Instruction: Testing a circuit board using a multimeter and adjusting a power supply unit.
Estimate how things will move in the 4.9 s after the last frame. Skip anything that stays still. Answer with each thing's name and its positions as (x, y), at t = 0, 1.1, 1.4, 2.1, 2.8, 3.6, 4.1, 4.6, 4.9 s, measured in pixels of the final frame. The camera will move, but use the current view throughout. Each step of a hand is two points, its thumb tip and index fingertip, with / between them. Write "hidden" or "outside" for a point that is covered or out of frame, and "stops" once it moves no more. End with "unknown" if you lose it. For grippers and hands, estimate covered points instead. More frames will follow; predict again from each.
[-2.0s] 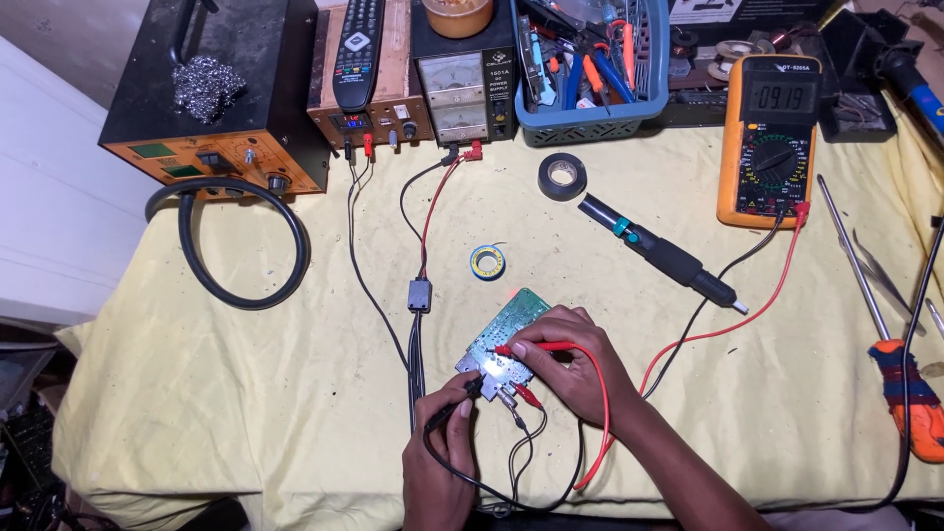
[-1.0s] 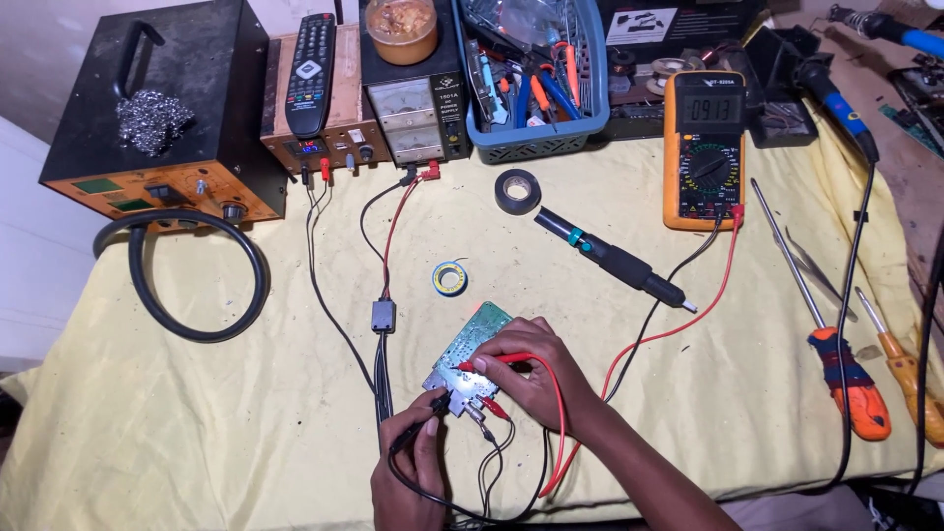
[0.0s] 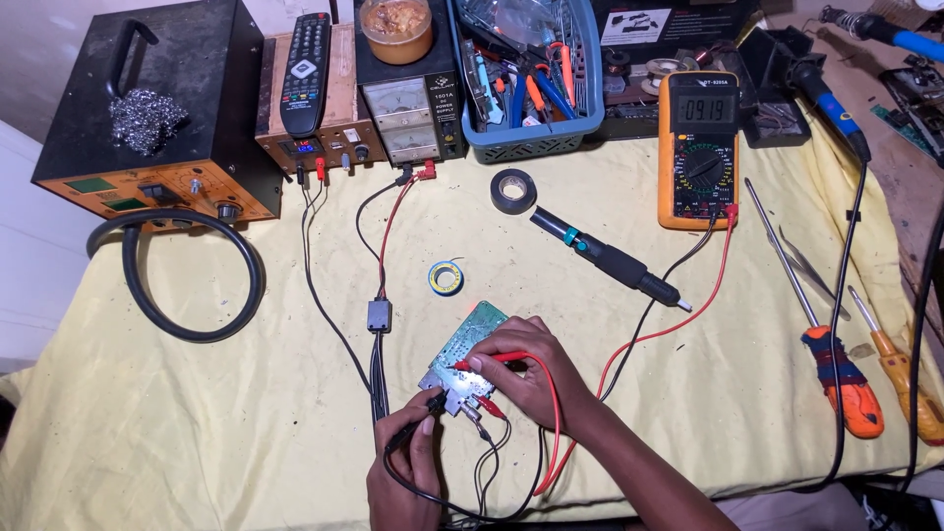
red multimeter probe: (490, 360) (488, 360) (494, 357) (511, 327) (512, 328) (502, 306) stops
right hand: (471, 361)/(466, 367) (472, 360)/(462, 367) (474, 357)/(469, 365) (495, 326)/(486, 326) (494, 325)/(483, 327) (486, 302)/(485, 325) stops

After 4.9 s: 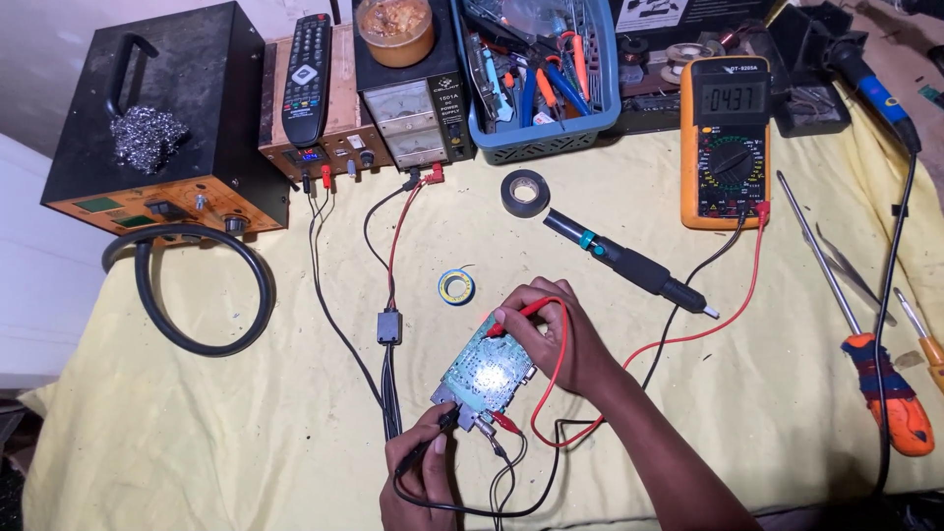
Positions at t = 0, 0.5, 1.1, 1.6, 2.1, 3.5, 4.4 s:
red multimeter probe: (515, 316) (512, 316) (572, 280) (569, 352) (601, 395) (578, 358) (557, 366)
black multimeter probe: (429, 437) (430, 436) (432, 434) (429, 438) (427, 428) (427, 415) (429, 416)
green circuit board: (485, 370) (485, 370) (485, 370) (488, 369) (507, 387) stops
left hand: (436, 439)/(437, 435) (434, 439)/(437, 435) (437, 441)/(439, 433) (435, 442)/(439, 431) (437, 431)/(441, 412) (432, 423)/(440, 405) (432, 424)/(441, 402)
right hand: (498, 312)/(496, 331) (498, 312)/(496, 331) (564, 270)/(551, 279) (549, 354)/(532, 338) (578, 402)/(562, 377) (555, 352)/(545, 355) (536, 365)/(524, 356)

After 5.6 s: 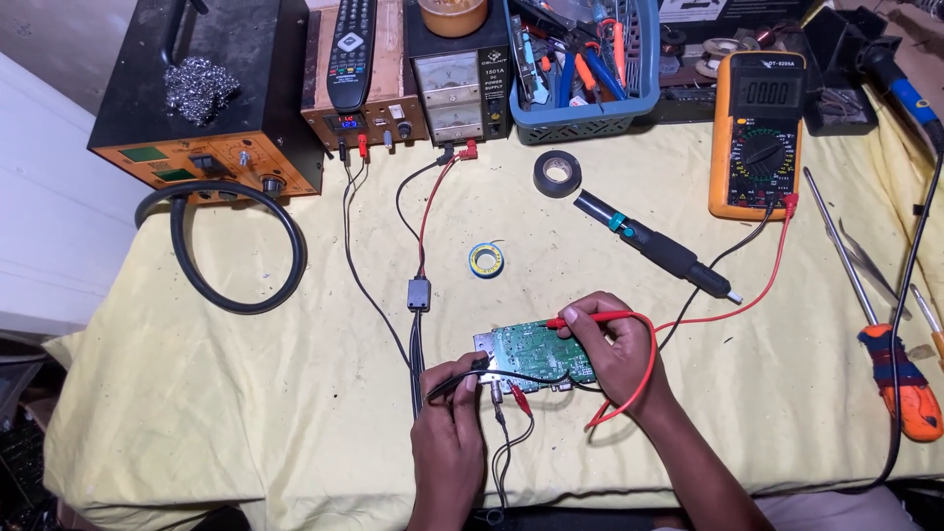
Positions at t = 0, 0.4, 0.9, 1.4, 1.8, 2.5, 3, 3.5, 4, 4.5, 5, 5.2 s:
red multimeter probe: (587, 319) (587, 319) (585, 322) (587, 324) (653, 363) (646, 388) (631, 388) (614, 424) (596, 424) stops
right hand: (571, 309)/(561, 330) (568, 310)/(563, 333) (568, 314)/(561, 330) (568, 317)/(562, 334) (643, 353)/(624, 351) (632, 380)/(613, 375) (621, 394)/(603, 359) (602, 430)/(582, 394) (581, 423)/(564, 397) (576, 425)/(561, 404) (574, 424)/(560, 399) (582, 425)/(568, 399)

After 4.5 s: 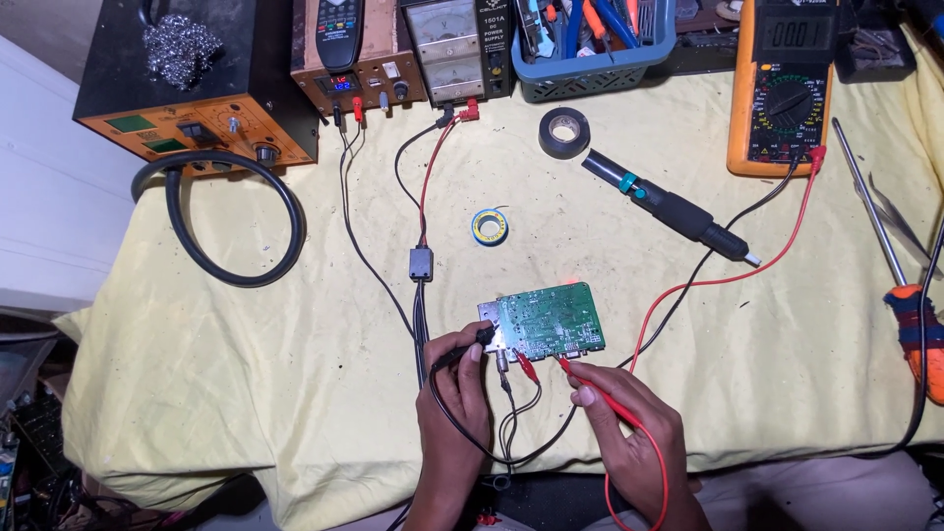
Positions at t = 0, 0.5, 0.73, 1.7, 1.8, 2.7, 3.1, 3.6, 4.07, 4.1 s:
red multimeter probe: (596, 394) (598, 393) (603, 390) (662, 337) (658, 326) (631, 314) (617, 302) (629, 318) (632, 334) (631, 333)
right hand: (583, 391)/(568, 370) (581, 391)/(566, 366) (589, 392)/(574, 366) (653, 328)/(630, 325) (649, 314)/(626, 316) (609, 305)/(603, 327) (602, 296)/(600, 316) (609, 308)/(601, 330) (611, 323)/(599, 329) (611, 323)/(600, 329)

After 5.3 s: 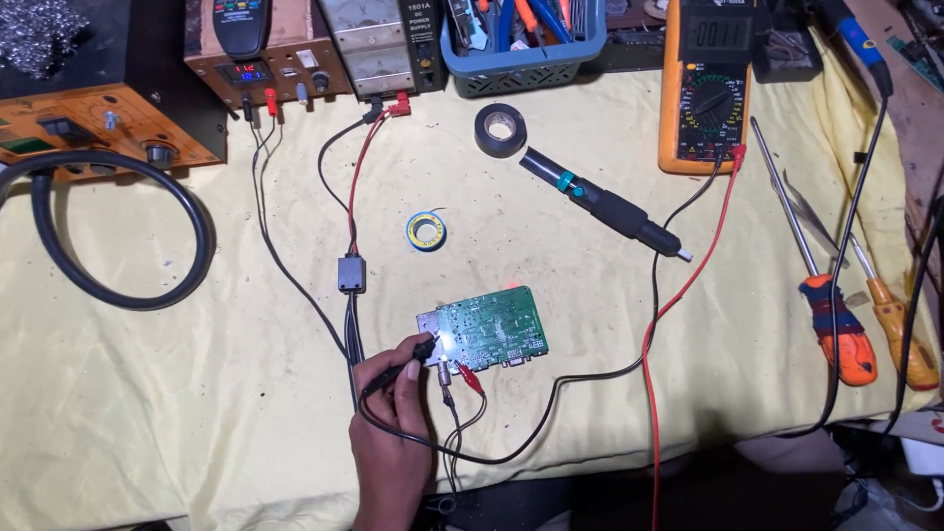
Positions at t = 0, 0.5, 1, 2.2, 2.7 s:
red multimeter probe: hidden hidden (666, 395) (587, 375) (586, 374)

